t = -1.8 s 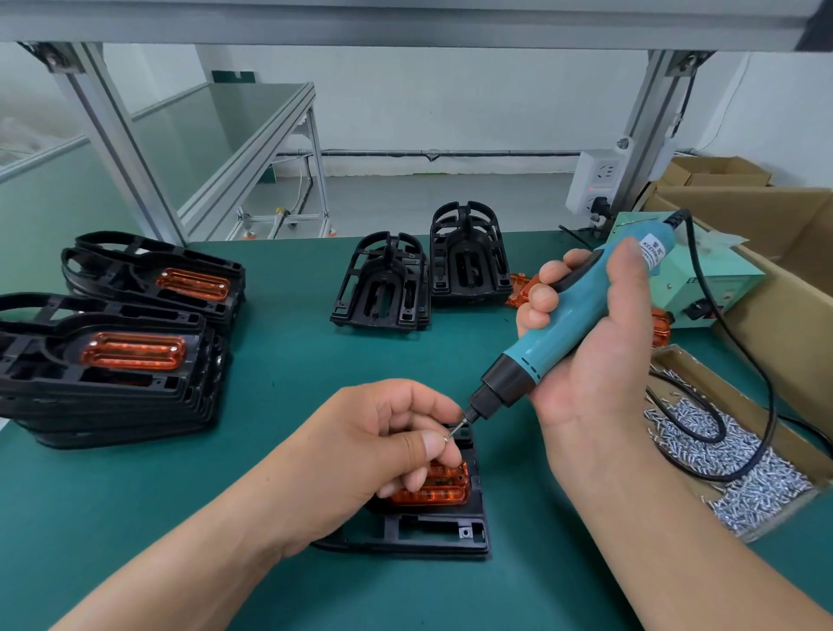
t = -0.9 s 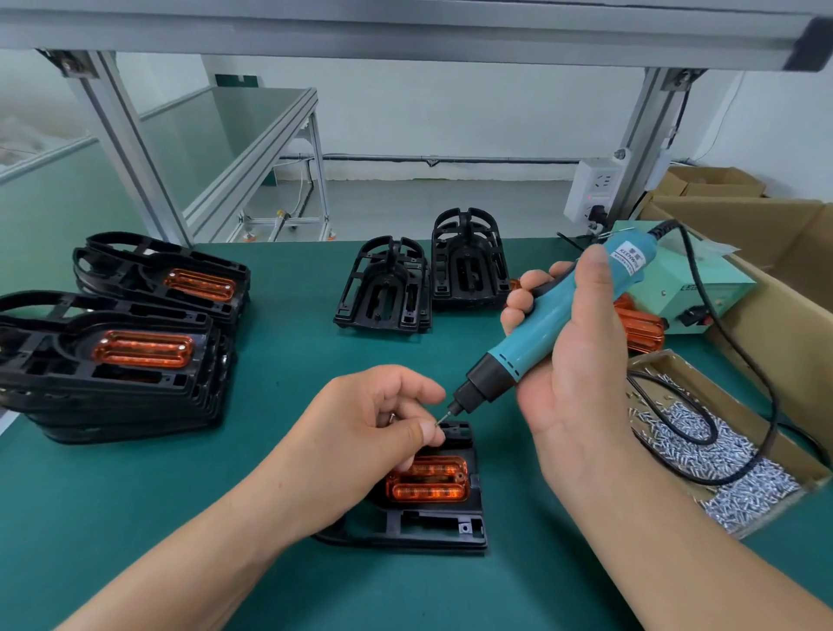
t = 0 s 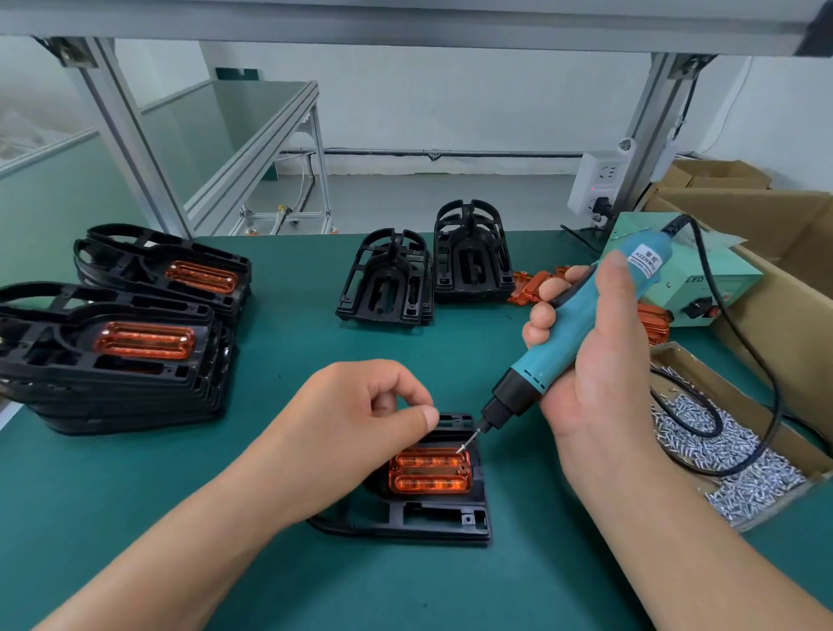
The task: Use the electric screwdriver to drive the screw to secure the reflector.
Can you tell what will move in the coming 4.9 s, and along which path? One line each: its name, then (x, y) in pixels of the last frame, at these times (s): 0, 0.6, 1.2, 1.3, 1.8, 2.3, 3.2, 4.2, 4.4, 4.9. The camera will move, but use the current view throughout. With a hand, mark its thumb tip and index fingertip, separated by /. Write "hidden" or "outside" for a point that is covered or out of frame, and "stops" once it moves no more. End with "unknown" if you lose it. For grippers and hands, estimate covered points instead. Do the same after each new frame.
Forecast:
teal electric screwdriver: (574, 325) (575, 308) (555, 306) (551, 304) (535, 312) (539, 318) (573, 309) (568, 323) (569, 323) (580, 321)
small silver screw: (462, 449) (467, 464) (463, 468) stops
left hand: (431, 405)/(425, 403) (445, 441)/(424, 388) (440, 442)/(416, 397) (439, 441)/(416, 396) (442, 442)/(418, 394) (439, 444)/(413, 406) (364, 365)/(393, 342) (425, 397)/(428, 410) (416, 414)/(438, 407) (432, 438)/(448, 432)
right hand: (602, 255)/(570, 279) (586, 251)/(553, 277) (533, 296)/(484, 286) (520, 305)/(474, 289) (480, 310)/(469, 319) (506, 312)/(459, 292) (605, 248)/(558, 260) (598, 256)/(558, 274) (603, 255)/(560, 273) (636, 258)/(579, 276)

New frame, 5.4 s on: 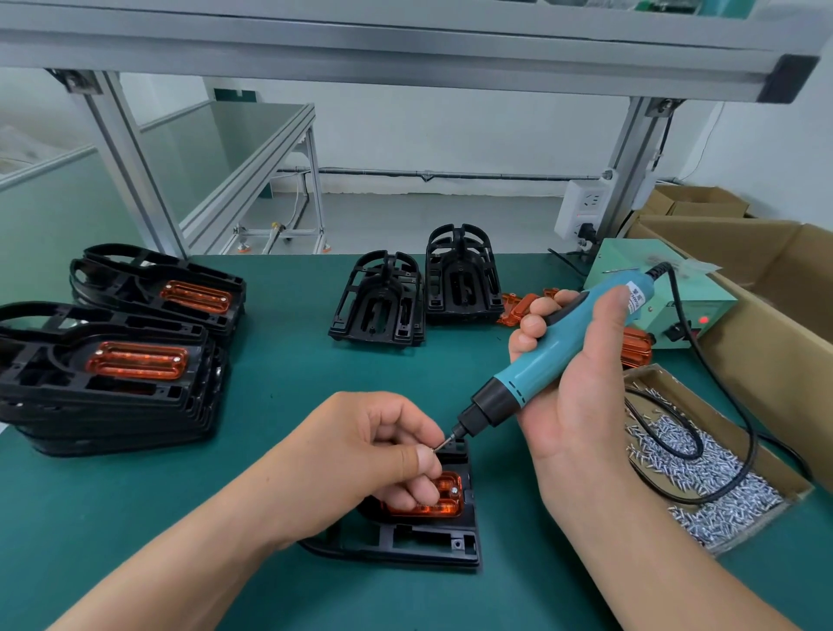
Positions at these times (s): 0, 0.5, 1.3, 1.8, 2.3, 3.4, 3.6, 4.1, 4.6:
teal electric screwdriver: (557, 349) (549, 347) (546, 345) (547, 340) (539, 346) (505, 343) (506, 343) (498, 342) (447, 331)
small silver screw: (436, 450) (435, 454) (433, 453) (432, 453) (419, 465) (395, 485) (395, 486) stops
left hand: (428, 459)/(436, 449) (426, 459)/(442, 444) (422, 462)/(439, 449) (421, 456)/(423, 423) (394, 404)/(403, 383) (388, 453)/(391, 430) (388, 453)/(391, 431) (388, 455)/(391, 431) (394, 452)/(398, 432)
right hand: (609, 287)/(557, 300) (601, 285)/(548, 301) (596, 285)/(545, 300) (587, 282)/(546, 296) (580, 284)/(540, 301) (524, 300)/(487, 306) (526, 300)/(487, 307) (512, 303)/(472, 304) (410, 328)/(390, 312)

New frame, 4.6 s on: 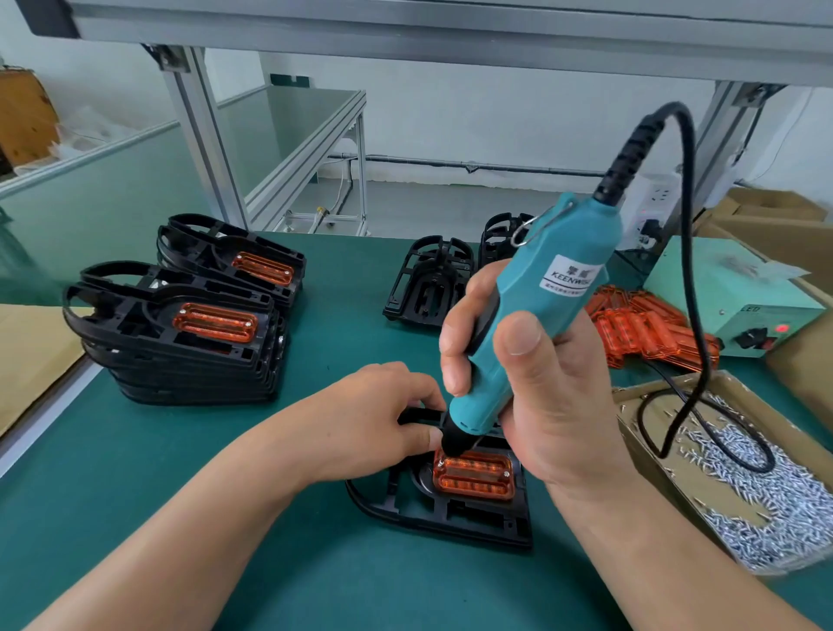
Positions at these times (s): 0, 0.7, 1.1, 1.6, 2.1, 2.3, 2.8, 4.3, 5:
teal electric screwdriver: (534, 308) (541, 309) (547, 311) (542, 307) (543, 307) (553, 303) (631, 306) (610, 309) (644, 314)
left hand: (448, 431)/(452, 412) (443, 435)/(450, 412) (437, 446)/(448, 408) (438, 452)/(449, 409) (438, 454)/(449, 407) (439, 455)/(448, 409) (443, 455)/(445, 415) stops
right hand: (503, 300)/(469, 288) (508, 295)/(478, 284) (538, 281)/(498, 276) (522, 287)/(477, 276) (525, 283)/(475, 277) (533, 279)/(481, 274) (636, 265)/(581, 275) (656, 269)/(603, 248) (715, 261)/(624, 256)

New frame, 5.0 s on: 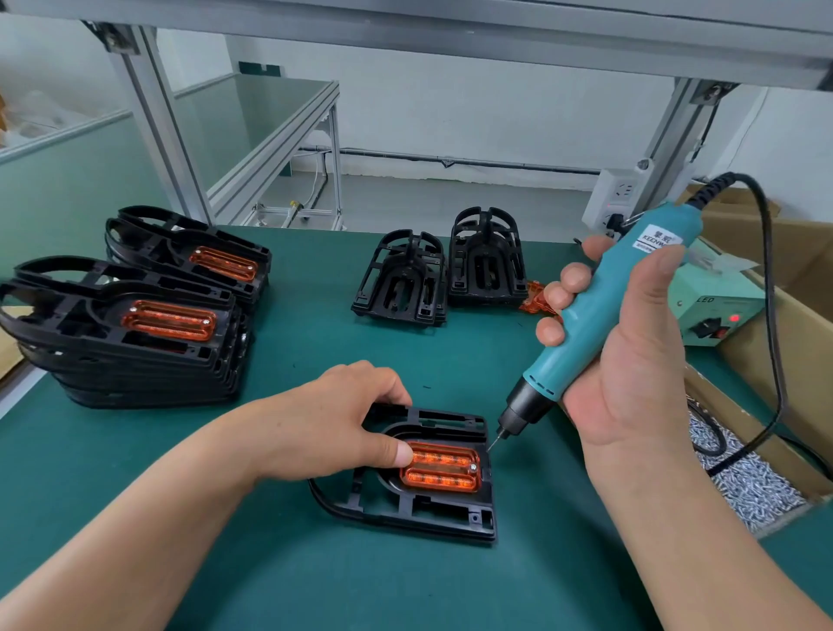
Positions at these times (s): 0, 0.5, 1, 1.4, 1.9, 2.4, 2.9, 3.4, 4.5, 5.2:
teal electric screwdriver: (601, 306) (590, 311) (588, 313) (578, 308) (574, 306) (570, 308) (569, 309) (564, 308) (571, 306) (575, 296)
left hand: (412, 454)/(412, 413) (412, 454)/(413, 415) (413, 454)/(411, 415) (413, 454)/(412, 416) (413, 456)/(412, 417) (413, 454)/(412, 417) (415, 455)/(412, 418) (418, 473)/(415, 415) (420, 470)/(450, 438) (422, 478)/(453, 439)
right hand: (666, 253)/(583, 249) (571, 270)/(562, 263) (566, 275)/(557, 267) (539, 283)/(518, 268) (525, 282)/(517, 284) (546, 290)/(498, 281) (574, 290)/(498, 276) (568, 285)/(496, 272) (566, 281)/(497, 276) (523, 299)/(501, 268)

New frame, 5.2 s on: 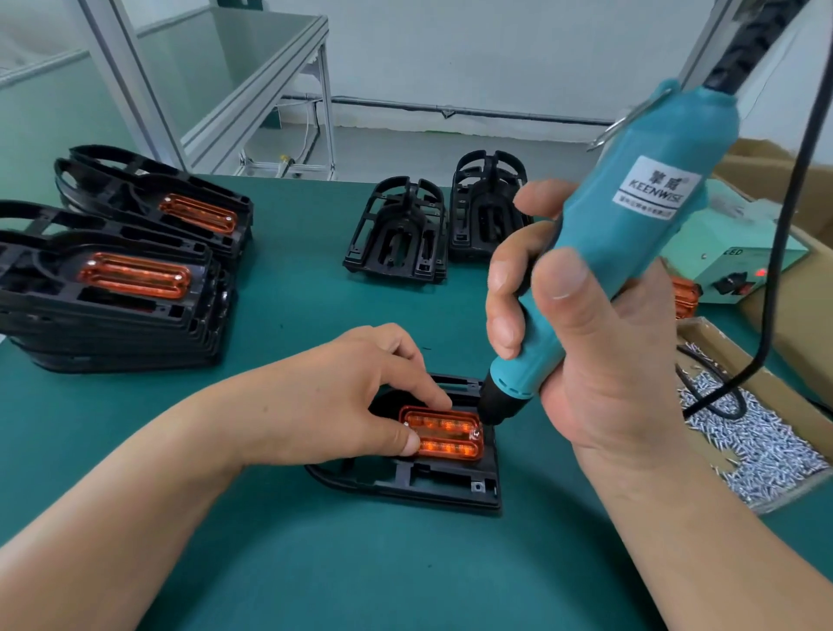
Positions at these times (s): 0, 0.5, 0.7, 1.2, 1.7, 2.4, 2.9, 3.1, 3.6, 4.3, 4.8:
teal electric screwdriver: (612, 234) (606, 235) (606, 237) (605, 250) (677, 237) (634, 262) (632, 261) (635, 261) (654, 264) (641, 269) (639, 269)
orange reflector: (441, 433) (441, 435) (442, 434) (444, 433) (459, 443) (450, 440) stops
left hand: (421, 445)/(455, 404) (432, 450)/(456, 408) (433, 450)/(457, 406) (468, 452)/(478, 405) (490, 427)/(480, 424) (430, 423)/(438, 418) (427, 422)/(423, 424) (425, 415)/(422, 425) (415, 364)/(421, 370) (451, 449)/(440, 401) (442, 444)/(448, 396)
right hand: (548, 236)/(516, 205) (520, 252)/(519, 224) (519, 251)/(525, 225) (526, 257)/(530, 234) (619, 214)/(615, 201) (612, 213)/(611, 218) (606, 217)/(607, 219) (611, 216)/(610, 219) (649, 208)/(647, 215) (633, 213)/(637, 221) (637, 214)/(639, 223)

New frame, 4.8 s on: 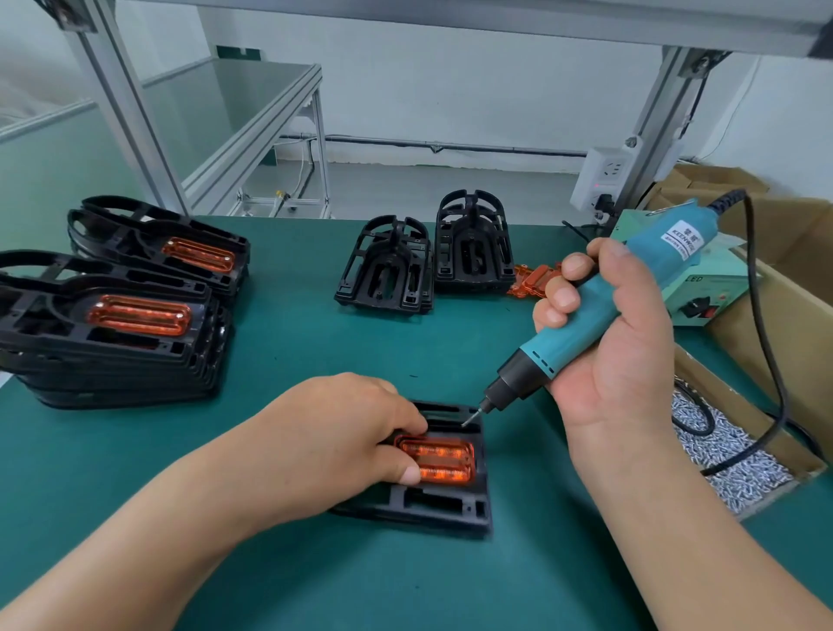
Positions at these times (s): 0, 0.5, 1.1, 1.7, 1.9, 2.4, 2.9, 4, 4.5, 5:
teal electric screwdriver: (597, 301) (599, 300) (596, 300) (603, 303) (611, 300) (625, 301) (621, 301) (609, 274) (632, 289) (641, 292)
small silver screw: hidden hidden hidden hidden hidden hidden (461, 417) (456, 414) (476, 437) (478, 437)
left hand: (427, 468)/(434, 422) (412, 446)/(413, 446) (413, 443)/(415, 445) (405, 386)/(440, 369) (422, 393)/(450, 382) (449, 425)/(452, 438) (455, 426)/(450, 418) (454, 423)/(462, 415) (470, 443)/(478, 437) (475, 443)/(481, 438)
right hand: (592, 252)/(595, 260) (590, 254)/(593, 261) (586, 252)/(589, 261) (602, 252)/(605, 260) (614, 250)/(614, 257) (640, 243)/(631, 252) (631, 246)/(624, 251) (674, 232)/(602, 213) (720, 241)/(628, 231) (746, 254)/(635, 231)

